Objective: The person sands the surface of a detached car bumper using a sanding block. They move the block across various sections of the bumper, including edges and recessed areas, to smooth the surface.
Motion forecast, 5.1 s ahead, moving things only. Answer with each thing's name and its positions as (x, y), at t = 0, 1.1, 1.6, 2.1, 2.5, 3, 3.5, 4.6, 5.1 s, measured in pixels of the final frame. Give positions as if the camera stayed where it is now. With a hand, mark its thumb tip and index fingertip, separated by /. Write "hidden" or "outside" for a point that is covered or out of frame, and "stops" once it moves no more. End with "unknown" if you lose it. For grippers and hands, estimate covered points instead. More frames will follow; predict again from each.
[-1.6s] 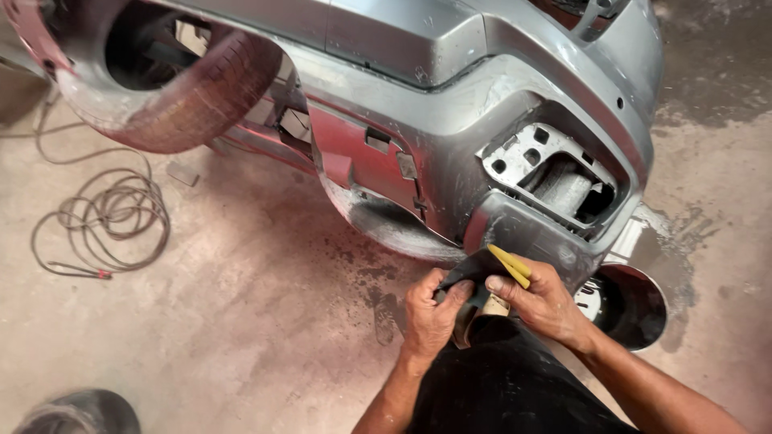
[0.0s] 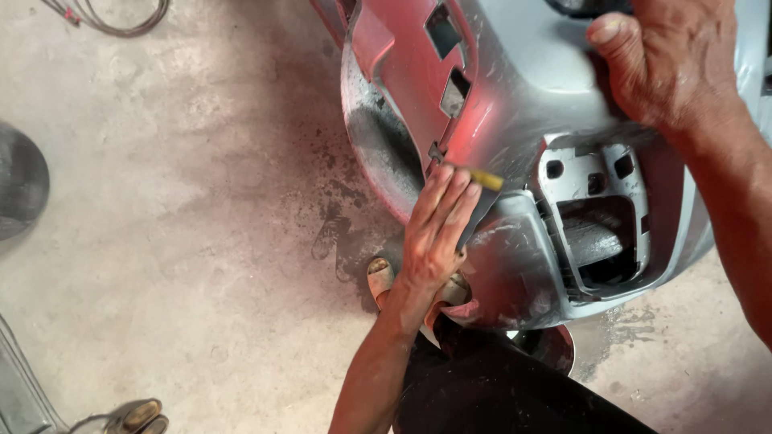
yellow sanding block wrapped in dark sandpaper: (474, 207) (451, 232) (473, 186) (500, 122) (498, 105) (481, 186) (493, 168) (509, 172) (490, 135)
left hand: (458, 218)/(469, 193) (448, 211)/(459, 187) (461, 189)/(475, 164) (470, 167)/(489, 124) (475, 153)/(496, 95) (485, 165)/(486, 124) (490, 196)/(483, 160) (484, 200)/(488, 168) (453, 140)/(488, 77)
right hand: (598, 29)/(612, 14) (588, 41)/(593, 26) (592, 38)/outside unknown

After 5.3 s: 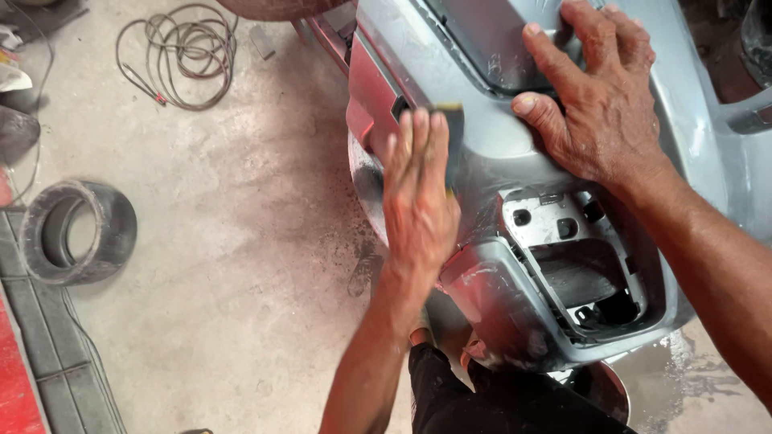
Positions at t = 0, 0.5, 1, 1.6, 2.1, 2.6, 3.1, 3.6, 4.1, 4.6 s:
yellow sanding block wrapped in dark sandpaper: (446, 145) (442, 150) (394, 74) (460, 161) (414, 108) (389, 63) outside (429, 108) (465, 214) (456, 252)
left hand: (426, 185)/(436, 126) (415, 150)/(422, 95) (389, 119)/(390, 61) (424, 161)/(443, 107) (392, 113)/(406, 64) (389, 60)/(409, 15) outside (414, 152)/(429, 89) (439, 226)/(451, 181) (456, 237)/(465, 215)
right hand: (510, 108)/(532, 44) (504, 110)/(527, 50) (502, 109)/(525, 51) (499, 111)/(520, 51) (497, 112)/(518, 52) (492, 114)/(512, 52) (488, 112)/(507, 48) (490, 106)/(504, 51) (506, 99)/(529, 45) (520, 101)/(536, 48)

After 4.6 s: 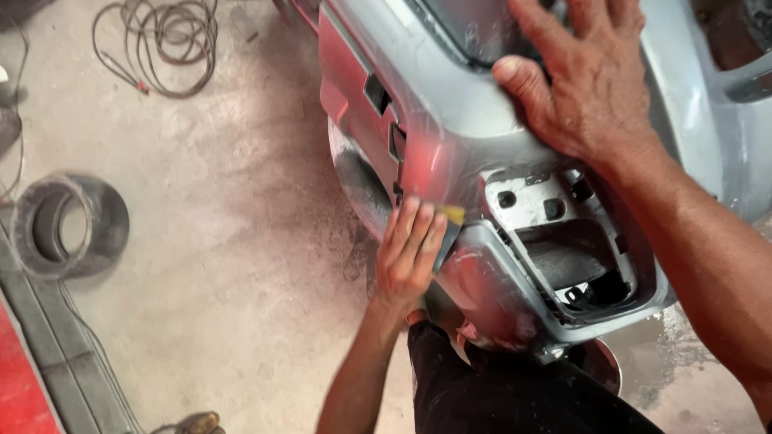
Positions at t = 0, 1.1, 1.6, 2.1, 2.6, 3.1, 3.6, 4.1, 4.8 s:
yellow sanding block wrapped in dark sandpaper: (443, 235) (460, 198) (450, 251) (479, 190) (470, 192) (478, 175) (464, 205) (475, 116) (435, 174)
left hand: (442, 220)/(451, 197) (442, 217)/(452, 188) (449, 232)/(455, 198) (466, 227)/(460, 184) (456, 235)/(453, 196) (459, 194)/(466, 149) (449, 203)/(454, 165) (457, 165)/(466, 114) (434, 191)/(449, 154)

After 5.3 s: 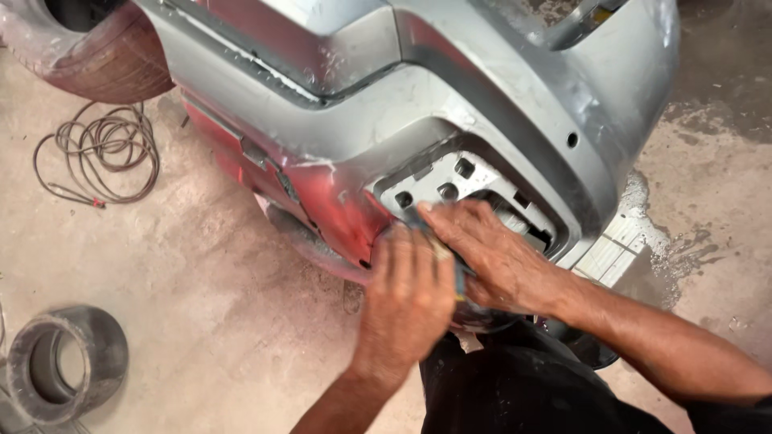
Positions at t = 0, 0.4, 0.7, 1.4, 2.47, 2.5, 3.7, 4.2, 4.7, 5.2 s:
yellow sanding block wrapped in dark sandpaper: (437, 251) (547, 210) (580, 139) (535, 128) (478, 158) (478, 157) (462, 136) (522, 110) (457, 149) (412, 164)
left hand: (435, 259)/(427, 239) (465, 181)/(430, 117) (493, 179)/(462, 119) (378, 107)/(353, 81) (347, 123)/(339, 97) (344, 123)/(337, 96) (329, 122)/(325, 99) (328, 121)/(327, 98) (321, 125)/(324, 107) (298, 142)/(302, 125)
right hand: (468, 273)/(427, 208) (526, 222)/(520, 210) (527, 154)/(540, 136) (496, 113)/(530, 114) (492, 157)/(470, 95) (505, 157)/(465, 101) (480, 163)/(456, 105) (494, 131)/(498, 111) (457, 164)/(457, 118) (444, 159)/(436, 138)

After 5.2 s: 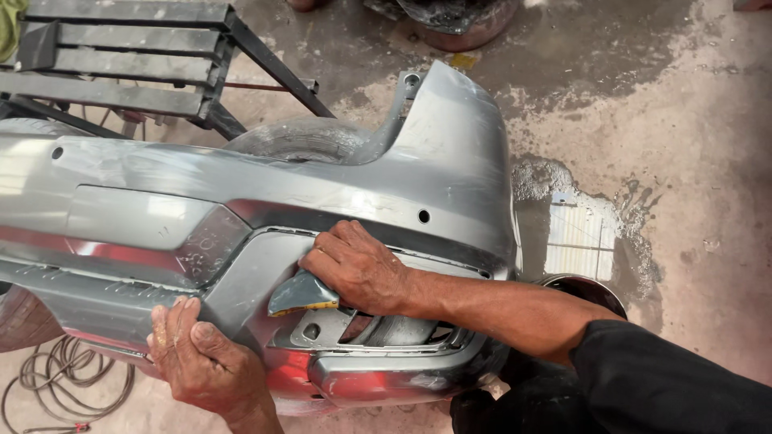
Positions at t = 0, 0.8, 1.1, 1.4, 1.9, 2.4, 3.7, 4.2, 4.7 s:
yellow sanding block wrapped in dark sandpaper: (304, 293) (321, 260) (350, 222) (356, 217) (322, 207) (436, 243) (274, 375) (307, 281) (284, 345)
left hand: (193, 329)/(199, 306) (203, 312)/(206, 289) (213, 294)/(209, 275) (210, 281)/(204, 266) (213, 277)/(203, 263) (289, 272)/(257, 247) (225, 311)/(227, 286) (217, 281)/(222, 280) (230, 277)/(232, 273)
right hand: (331, 274)/(314, 263) (341, 269)/(309, 235) (332, 240)/(337, 217) (341, 224)/(337, 205) (324, 219)/(319, 201) (414, 249)/(410, 238) (284, 376)/(286, 327) (329, 308)/(315, 262) (304, 377)/(309, 339)

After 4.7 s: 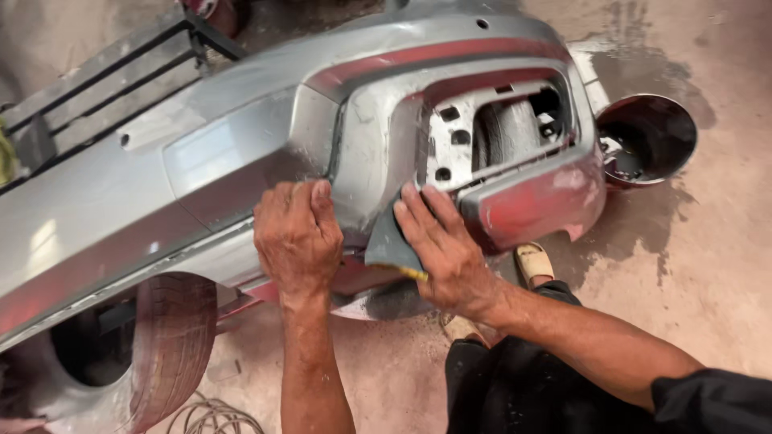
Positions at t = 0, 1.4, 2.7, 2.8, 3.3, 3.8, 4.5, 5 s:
yellow sanding block wrapped in dark sandpaper: (396, 247) (413, 234) (404, 235) (437, 253) (515, 261) (505, 228) (517, 206) (521, 203)
left hand: (321, 180)/(318, 188) (324, 167)/(313, 181) (316, 166)/(302, 185) (314, 169)/(302, 185) (311, 182)/(305, 190) (321, 178)/(316, 187) (334, 172)/(328, 186) (333, 172)/(326, 185)
right hand: (429, 270)/(417, 222) (437, 265)/(440, 216) (430, 255)/(428, 211) (448, 267)/(450, 230) (484, 250)/(512, 239) (476, 222)/(506, 226) (490, 199)/(506, 194) (491, 212)/(518, 215)

